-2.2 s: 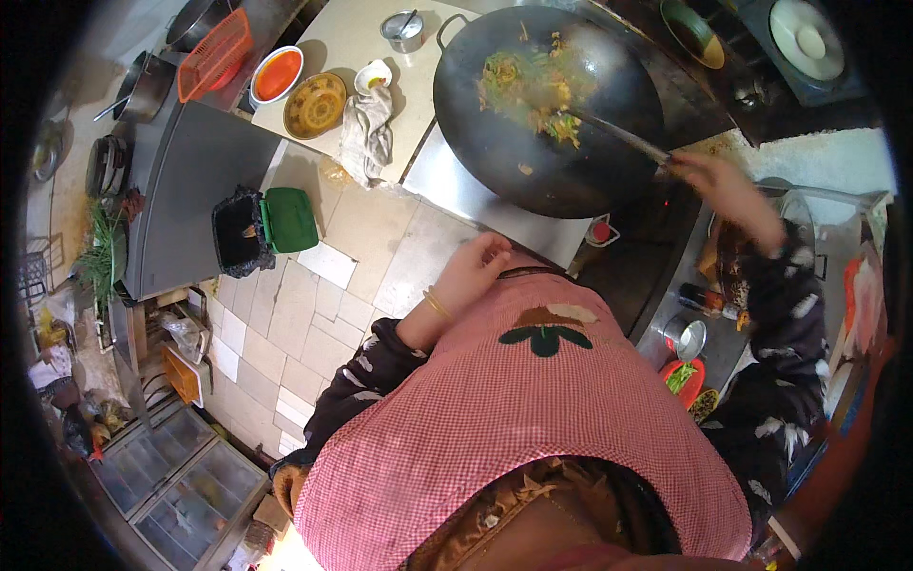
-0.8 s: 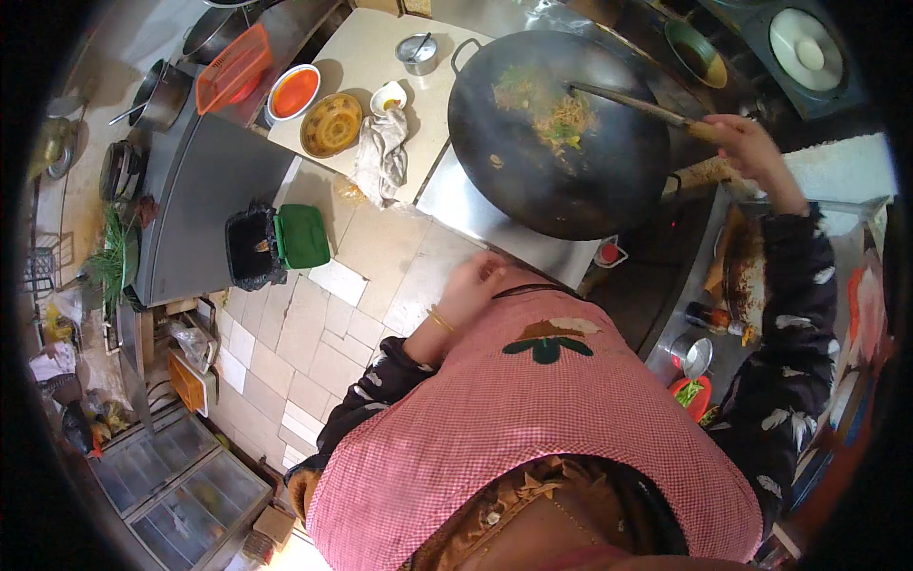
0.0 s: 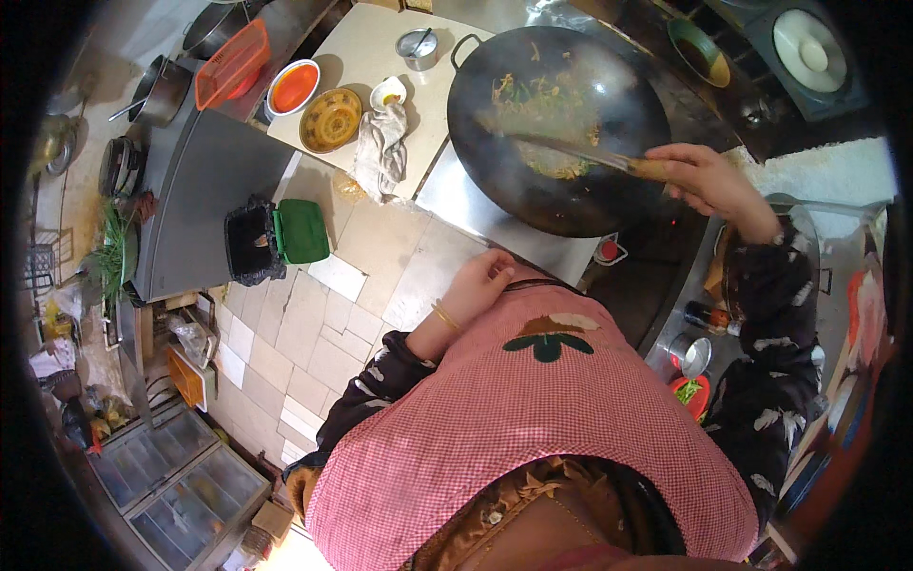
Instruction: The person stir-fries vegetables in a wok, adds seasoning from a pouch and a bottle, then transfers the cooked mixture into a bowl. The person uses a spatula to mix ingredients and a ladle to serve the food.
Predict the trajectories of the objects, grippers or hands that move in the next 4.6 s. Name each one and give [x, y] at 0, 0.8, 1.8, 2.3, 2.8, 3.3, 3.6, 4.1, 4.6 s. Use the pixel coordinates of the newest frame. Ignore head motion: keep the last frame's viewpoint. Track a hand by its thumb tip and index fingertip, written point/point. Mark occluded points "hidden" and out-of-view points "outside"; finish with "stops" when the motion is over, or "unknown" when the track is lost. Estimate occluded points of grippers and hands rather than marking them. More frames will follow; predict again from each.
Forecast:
long metal spatula with wooden handle: [582, 151] [596, 201] [547, 208] [547, 208] [547, 208] [547, 208] [547, 208] [547, 208] hidden
blue and white patterned bowl: hidden hidden [851, 387] [862, 405] [818, 339] [498, 309] [366, 328] [370, 382] [339, 409]
left hand: [511, 269]/[511, 260] [511, 266]/[511, 260] [657, 311]/[655, 307] [662, 324]/[661, 321] [743, 310]/[746, 305] [422, 326]/[443, 295] [338, 364]/[330, 336] [353, 412]/[354, 401] [343, 439]/[346, 428]
right hand: [668, 171]/[653, 165] [601, 273]/[589, 265] [846, 416]/[840, 421] [848, 440]/[844, 442] [828, 391]/[837, 380] [578, 307]/[583, 278] [454, 313]/[451, 304] [490, 263]/[495, 261] [446, 269]/[451, 273]

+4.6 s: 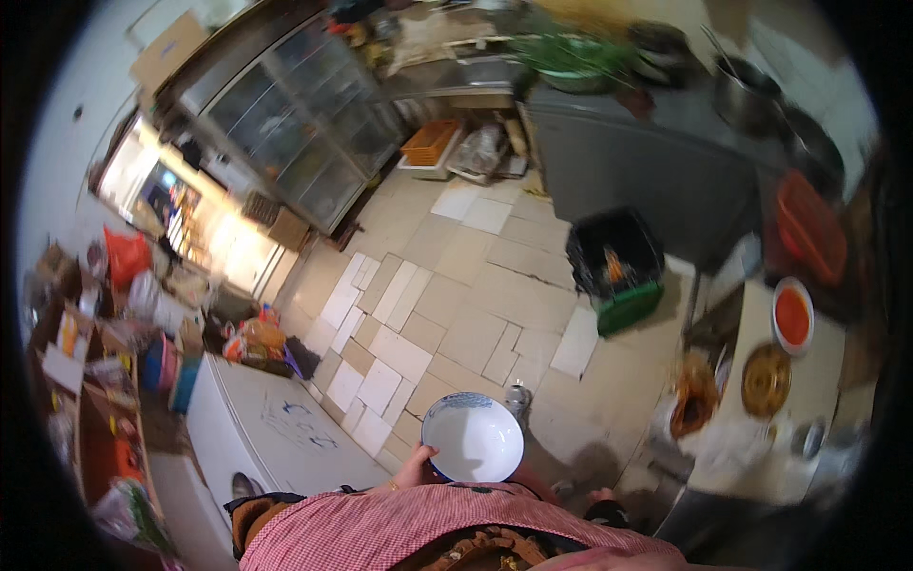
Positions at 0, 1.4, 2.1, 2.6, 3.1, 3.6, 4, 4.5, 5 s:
blue and white patterned bowl: [472, 440] [449, 112] [503, 87] [498, 89] [514, 88] [499, 80] [485, 85] [465, 103] [561, 176]
white tap handle with red dot: hidden [482, 42] [527, 68] [546, 81] [531, 70] [512, 54] [484, 43] stops
left hand: [437, 454]/[445, 440] [432, 116]/[440, 121] [487, 92]/[494, 100] [485, 92]/[493, 101] [498, 95]/[503, 99] [497, 92]/[490, 81] [481, 97]/[476, 85] [442, 95]/[454, 101] [552, 159]/[564, 172]
right hand: [602, 485]/[595, 487] [482, 91]/[481, 91] [531, 81]/[531, 75] [527, 100]/[530, 102] [528, 72]/[530, 72] [513, 65]/[516, 56] [483, 60]/[484, 58] [499, 189]/[502, 194] [444, 297]/[448, 302]

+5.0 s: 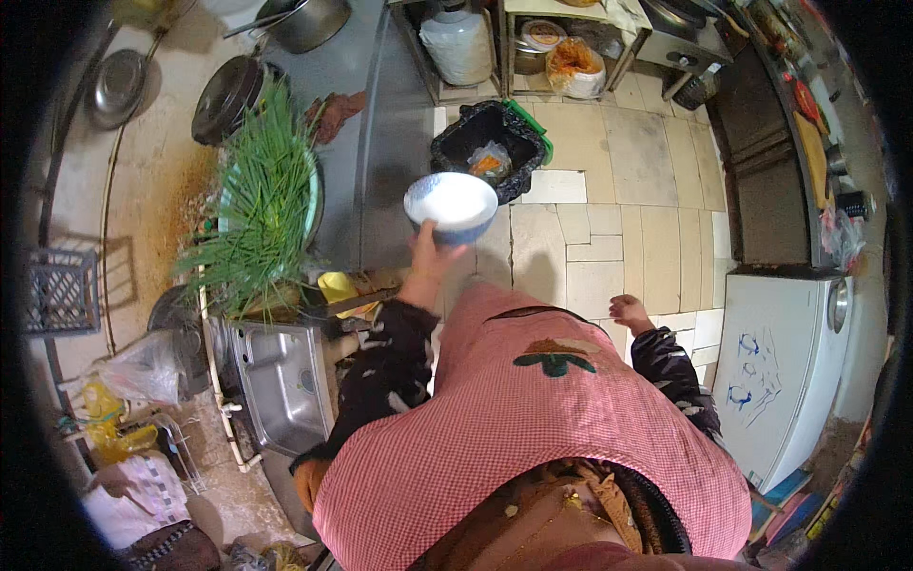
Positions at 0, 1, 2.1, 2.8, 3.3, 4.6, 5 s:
blue and white patterned bowl: [451, 207] [607, 67] outside outside outside outside outside
left hand: [435, 220]/[435, 214] [590, 64]/[586, 69] outside outside [692, 5]/[667, 4] outside outside
right hand: [611, 303]/[610, 300] [723, 259]/[717, 263] [725, 54]/[724, 37] [772, 16]/[763, 21] [731, 24]/[724, 26] [777, 34]/[770, 27] [777, 26]/[770, 17]

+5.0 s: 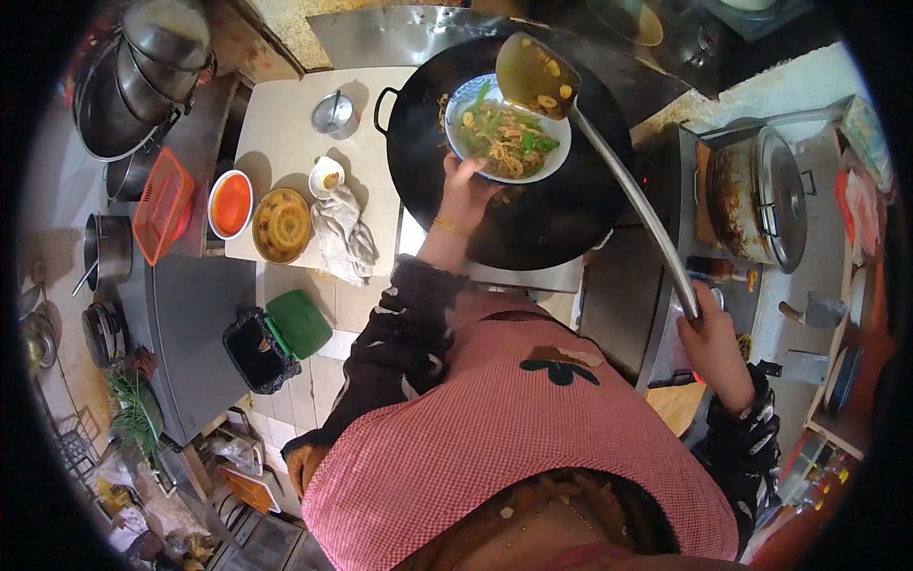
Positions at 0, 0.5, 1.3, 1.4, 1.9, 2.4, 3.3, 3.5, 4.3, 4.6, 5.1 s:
long metal spatula with wooden handle: [635, 200] [623, 195] [619, 205] [615, 223] [525, 175] [600, 194] [614, 193] [640, 206] [575, 98] [554, 48] [651, 153]
blue and white patterned bowl: [506, 130] [391, 164] [357, 236] [360, 238] [376, 228] [442, 175] [409, 163] [352, 206] [367, 247] [373, 262] [380, 257]
stir-fried meat and green peppers: [506, 138] [394, 171] [369, 237] [370, 240] [384, 232] [444, 183] [416, 166] [361, 211] [378, 248] [379, 259] [385, 254]
left hand: [481, 159]/[472, 141] [362, 213]/[362, 185] [334, 294]/[333, 264] [337, 295]/[337, 265] [348, 282]/[349, 249] [425, 206]/[408, 194] [371, 208]/[385, 175] [321, 255]/[327, 228] [339, 306]/[344, 276] [349, 321]/[353, 291] [361, 317]/[361, 288]
right hand: [683, 318]/[684, 286] [663, 266]/[660, 247] [695, 244]/[699, 249] [697, 261]/[701, 268] [577, 244]/[571, 230] [649, 299]/[651, 259] [670, 268]/[669, 243] [707, 253]/[701, 244] [674, 91]/[663, 78] [656, 50]/[641, 35] [719, 150]/[718, 148]

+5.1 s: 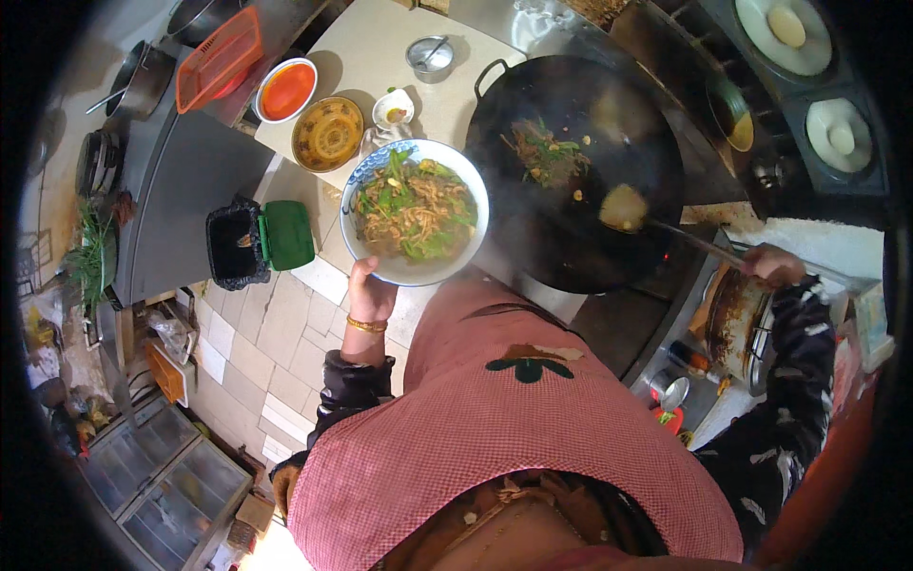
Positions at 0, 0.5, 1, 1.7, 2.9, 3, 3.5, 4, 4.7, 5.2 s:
long metal spatula with wooden handle: [692, 240] [571, 182] [591, 194] [652, 234] [649, 134] [667, 102] [632, 87] [655, 92] [685, 200] [617, 166]
blue and white patterned bowl: [414, 211] [407, 212] [456, 186] [546, 146] [380, 235] [381, 240] [389, 238] [395, 239] [392, 236] [413, 211]
stir-fried meat and green peppers: [414, 210] [405, 209] [454, 190] [545, 147] [380, 234] [381, 236] [390, 234] [394, 236] [390, 236] [413, 211]
left hand: [371, 259]/[380, 231] [363, 255]/[370, 224] [418, 214]/[421, 196] [499, 161]/[511, 137] [336, 281]/[347, 251] [338, 285]/[349, 255] [345, 284]/[358, 256] [353, 282]/[361, 252] [358, 271]/[365, 248] [386, 242]/[380, 222]
right hand: [743, 266]/[742, 264] [600, 236]/[596, 236] [616, 269]/[619, 256] [667, 346]/[685, 324] [719, 163]/[718, 152] [734, 143]/[733, 129] [711, 115]/[698, 91] [718, 117]/[709, 98] [745, 217]/[741, 211] [684, 170]/[700, 171]

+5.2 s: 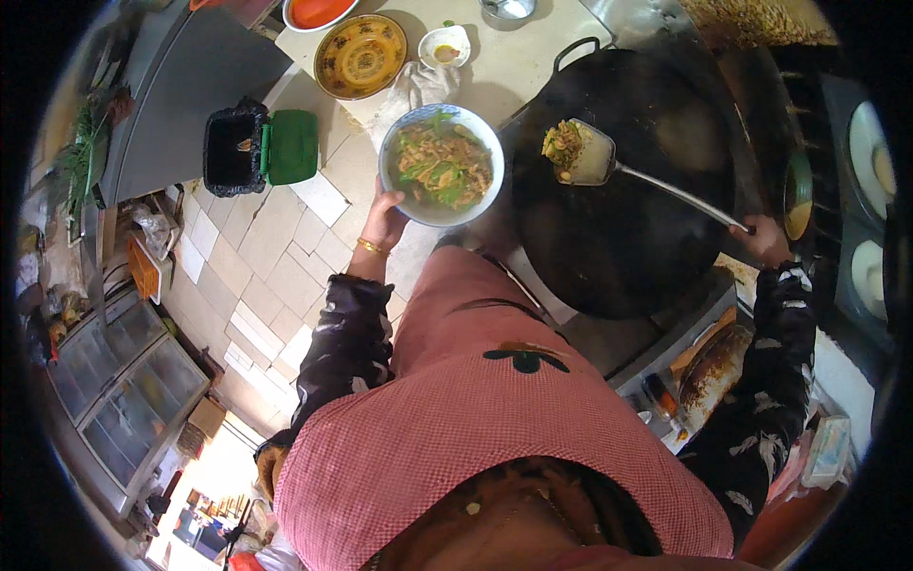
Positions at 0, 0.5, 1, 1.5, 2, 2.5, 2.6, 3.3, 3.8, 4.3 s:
long metal spatula with wooden handle: [671, 190] [666, 190] [624, 191] [687, 231] [736, 257] [749, 132] [725, 141] [714, 186] [698, 221] [665, 179]
blue and white patterned bowl: [441, 164] [460, 149] [411, 128] [450, 99] [386, 178] [391, 198] [395, 198] [420, 187] [440, 165] [469, 151]
stir-fried meat and green peppers: [441, 164] [461, 147] [410, 135] [451, 103] [387, 180] [390, 199] [393, 197] [421, 189] [440, 166] [467, 151]
left hand: [400, 193]/[399, 164] [423, 167]/[417, 145] [356, 165]/[374, 131] [375, 143]/[407, 101] [333, 225]/[350, 183] [341, 246]/[353, 208] [344, 244]/[356, 207] [370, 227]/[386, 194] [398, 196]/[396, 166] [429, 175]/[421, 149]
right hand: [736, 229]/[748, 235] [750, 252]/[762, 245] [719, 333]/[747, 319] [709, 359]/[703, 371] [768, 305]/[779, 312] [796, 195]/[805, 189] [781, 194]/[790, 186] [777, 233]/[787, 232] [760, 265]/[765, 277] [747, 230]/[755, 231]

